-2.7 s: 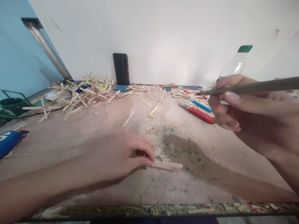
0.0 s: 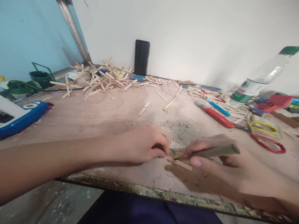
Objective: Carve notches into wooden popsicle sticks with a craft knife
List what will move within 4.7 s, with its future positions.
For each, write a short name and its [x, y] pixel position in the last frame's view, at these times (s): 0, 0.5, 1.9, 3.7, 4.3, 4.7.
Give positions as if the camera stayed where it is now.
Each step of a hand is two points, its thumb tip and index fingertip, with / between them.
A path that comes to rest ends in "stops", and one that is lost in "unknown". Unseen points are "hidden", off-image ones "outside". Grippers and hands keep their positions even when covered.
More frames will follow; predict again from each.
wooden-handled craft knife: [206, 153] [206, 154] [199, 150] [199, 159] [199, 161] [199, 162]
left hand: [162, 154]/[165, 161] [163, 153]/[165, 161] [162, 152]/[165, 162] [154, 165]/[152, 167] [151, 167]/[152, 167] [152, 169]/[151, 170]
right hand: [184, 161]/[180, 165] [184, 160]/[182, 166] [177, 158]/[181, 159] [203, 160]/[190, 162] [202, 161]/[189, 162] [198, 166]/[195, 176]

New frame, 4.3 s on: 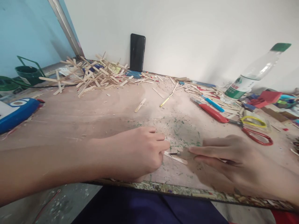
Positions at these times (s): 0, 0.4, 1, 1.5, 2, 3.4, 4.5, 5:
wooden-handled craft knife: [194, 154] [194, 155] [194, 157] [193, 156] [191, 157] [199, 60] hidden [188, 154]
notched wooden popsicle stick: [174, 157] [174, 157] [174, 158] [174, 156] [180, 158] [186, 161] [184, 160] [182, 163]
right hand: [197, 154]/[184, 155] [193, 159]/[190, 169] [191, 160]/[180, 158] [190, 158]/[179, 158] [190, 160]/[184, 166] [163, 57]/[155, 73] unknown

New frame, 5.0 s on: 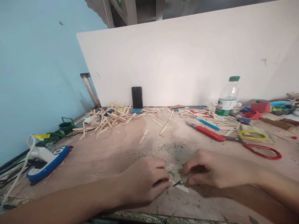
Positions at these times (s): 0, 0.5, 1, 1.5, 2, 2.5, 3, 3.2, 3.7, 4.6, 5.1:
wooden-handled craft knife: [188, 178] [186, 178] [188, 180] [186, 178] [181, 173] [181, 173] [181, 172] [181, 173] [181, 172] [183, 169] [183, 168]
notched wooden popsicle stick: [177, 185] [177, 185] [176, 184] [172, 186] [171, 184] [171, 185] [171, 186] [170, 188] [170, 186] [172, 187] [172, 175]
left hand: [170, 185]/[166, 186] [169, 180]/[164, 186] [167, 175]/[166, 182] [164, 173]/[167, 179] [161, 169]/[164, 175] [160, 168]/[163, 178] [160, 167]/[162, 178] [160, 167]/[163, 179] [161, 169]/[164, 178] [160, 169]/[165, 178] [163, 171]/[166, 175]
right hand: [186, 184]/[183, 182] [184, 185]/[184, 186] [185, 188]/[189, 192] [184, 184]/[180, 184] [180, 175]/[174, 179] [178, 174]/[177, 182] [177, 174]/[173, 179] [178, 176]/[173, 180] [177, 174]/[178, 182] [179, 172]/[178, 180] [180, 170]/[181, 179]

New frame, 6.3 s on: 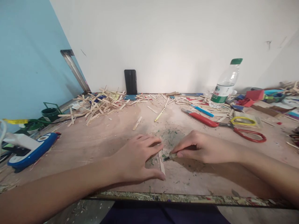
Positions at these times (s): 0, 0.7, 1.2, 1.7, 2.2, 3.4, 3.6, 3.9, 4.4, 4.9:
right hand: [175, 155]/[174, 163] [173, 156]/[172, 162] [172, 156]/[170, 160] [172, 160]/[169, 162] [172, 156]/[173, 163] [169, 159]/[182, 167] [173, 154]/[171, 157] [175, 159]/[167, 157] [171, 160]/[165, 160] [171, 158]/[165, 158]

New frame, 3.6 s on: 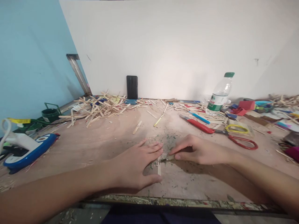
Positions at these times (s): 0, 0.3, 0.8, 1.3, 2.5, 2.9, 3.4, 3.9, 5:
wooden-handled craft knife: [174, 157] [174, 157] [172, 159] [172, 158] [171, 159] [176, 158] [188, 178] [183, 170] [177, 163]
notched wooden popsicle stick: [159, 167] [157, 165] [156, 165] [157, 165] [157, 165] [165, 171] [165, 170] [157, 175] [165, 174]
left hand: [162, 182]/[164, 150] [161, 182]/[163, 147] [161, 183]/[163, 148] [161, 183]/[164, 149] [161, 185]/[165, 149] [161, 171]/[164, 153] [154, 167]/[170, 169] [158, 167]/[167, 172] [156, 170]/[157, 177]
right hand: [172, 158]/[169, 161] [173, 162]/[165, 161] [170, 163]/[163, 164] [169, 161]/[163, 162] [169, 161]/[171, 169] [176, 158]/[178, 166] [192, 192]/[185, 182] [183, 176]/[192, 178] [176, 165]/[174, 171]

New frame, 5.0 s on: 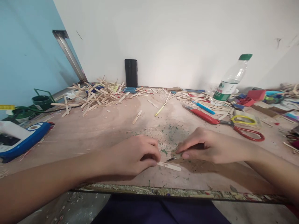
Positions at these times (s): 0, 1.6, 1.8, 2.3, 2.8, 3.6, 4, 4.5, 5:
wooden-handled craft knife: [180, 155] [174, 162] [182, 161] [182, 162] [175, 159] [182, 161] [182, 162] [180, 164] [185, 171]
right hand: [179, 157]/[177, 163] [167, 179]/[188, 186] [177, 172]/[184, 175] [181, 164]/[175, 170] [175, 158]/[177, 171] [181, 161]/[172, 167] [180, 161]/[169, 165] [190, 166]/[188, 176] [200, 183]/[174, 172]

